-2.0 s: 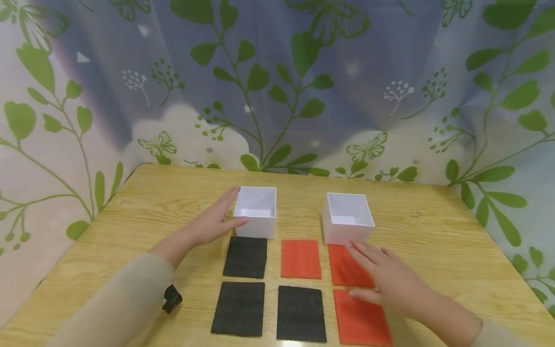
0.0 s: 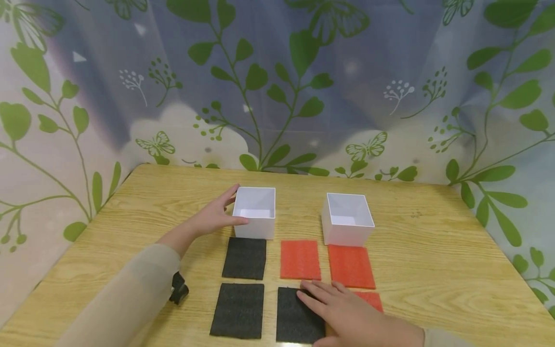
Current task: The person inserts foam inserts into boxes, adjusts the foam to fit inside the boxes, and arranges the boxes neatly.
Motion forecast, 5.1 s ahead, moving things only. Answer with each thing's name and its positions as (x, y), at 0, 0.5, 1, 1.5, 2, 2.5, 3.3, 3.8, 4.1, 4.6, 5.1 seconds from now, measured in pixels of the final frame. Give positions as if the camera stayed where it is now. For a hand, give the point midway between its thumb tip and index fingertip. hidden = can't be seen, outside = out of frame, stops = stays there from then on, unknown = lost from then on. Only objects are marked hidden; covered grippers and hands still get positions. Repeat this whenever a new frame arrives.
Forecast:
black foam square: (300, 314) (300, 314) (300, 314) (301, 312) (301, 313) (300, 313) (299, 310) (299, 306) (300, 304) (300, 294) (299, 291)
right hand: (301, 311) (301, 314) (300, 313) (300, 311) (300, 311) (299, 310) (300, 306) (300, 302) (301, 298) (302, 290) (301, 287)

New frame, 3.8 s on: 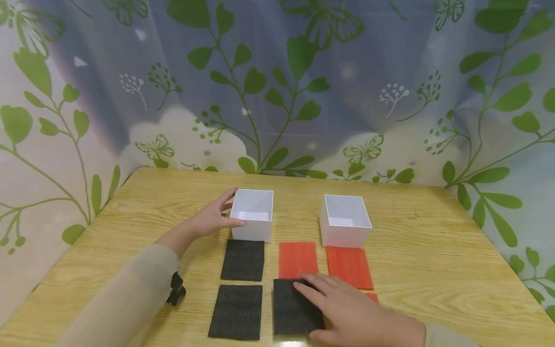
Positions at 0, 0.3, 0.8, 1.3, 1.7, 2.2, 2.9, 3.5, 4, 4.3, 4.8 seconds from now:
black foam square: (297, 307) (298, 304) (299, 295) (297, 291) (295, 292) (293, 310) (293, 312) (294, 313) (293, 306) (294, 299) (294, 297)
right hand: (298, 303) (299, 299) (300, 291) (299, 287) (297, 287) (292, 305) (291, 310) (291, 308) (291, 301) (291, 294) (292, 291)

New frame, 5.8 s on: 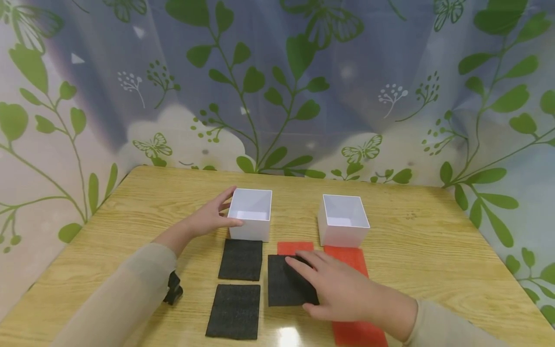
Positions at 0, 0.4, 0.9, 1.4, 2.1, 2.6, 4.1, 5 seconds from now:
black foam square: (292, 280) (290, 280) (290, 269) (289, 250) (286, 229) (281, 222) (257, 205) hidden
right hand: (293, 276) (291, 275) (290, 265) (291, 248) (289, 227) (284, 219) (262, 202) unknown

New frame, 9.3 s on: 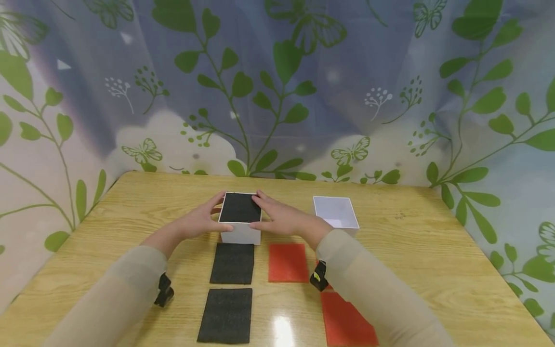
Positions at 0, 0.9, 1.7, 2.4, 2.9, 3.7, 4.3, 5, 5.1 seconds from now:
right hand: (253, 207) (225, 209) (227, 221) (226, 223) (242, 222) (241, 224) (229, 221) (226, 206) (227, 206)

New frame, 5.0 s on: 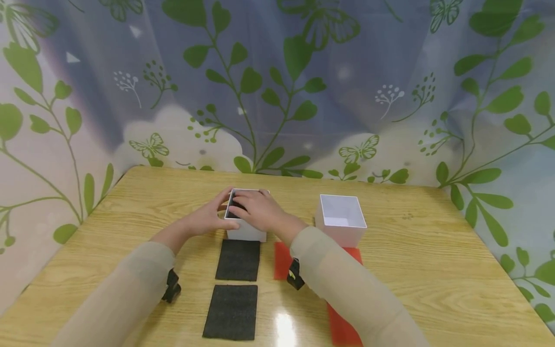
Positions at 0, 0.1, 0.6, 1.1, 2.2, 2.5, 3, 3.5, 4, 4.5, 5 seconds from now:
left hand: (239, 201) (239, 201) (239, 202) (238, 203) (235, 220) (235, 220) (243, 212) (245, 210) (244, 210) (252, 217) (265, 226)
right hand: (232, 203) (233, 203) (252, 201) (260, 204) (258, 207) (257, 208) (257, 207) (257, 208) (257, 207) stops

